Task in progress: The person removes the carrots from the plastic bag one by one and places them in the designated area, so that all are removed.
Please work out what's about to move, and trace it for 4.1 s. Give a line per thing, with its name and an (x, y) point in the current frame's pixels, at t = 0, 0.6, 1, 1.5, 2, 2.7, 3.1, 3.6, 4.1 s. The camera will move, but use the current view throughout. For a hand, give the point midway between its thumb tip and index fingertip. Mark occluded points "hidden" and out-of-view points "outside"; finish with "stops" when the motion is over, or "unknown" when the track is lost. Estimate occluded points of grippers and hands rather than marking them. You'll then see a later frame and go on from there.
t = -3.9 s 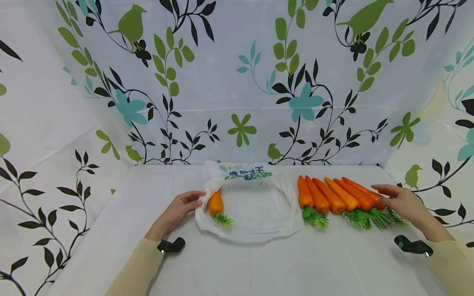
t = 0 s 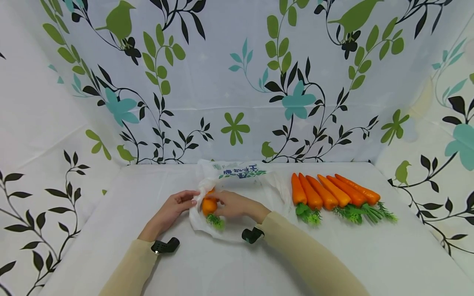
orange carrot with green leaves: (209, 203) (212, 205) (214, 203) (217, 203) (223, 203) (238, 199) (247, 198) (261, 198) (281, 196)
right hand: (205, 205) (204, 208) (207, 209) (214, 210) (222, 211) (239, 207) (247, 205) (261, 206) (282, 204)

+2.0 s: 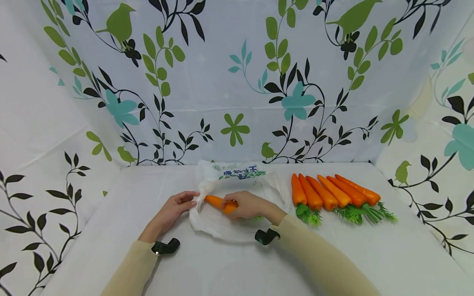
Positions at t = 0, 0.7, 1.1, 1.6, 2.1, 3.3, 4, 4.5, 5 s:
orange carrot with green leaves: (223, 204) (238, 200) (247, 199) (261, 198) (281, 197) (351, 189) (365, 184) (372, 182) (372, 186)
right hand: (222, 212) (239, 207) (247, 205) (261, 207) (282, 205) (349, 195) (364, 188) (372, 184) (374, 188)

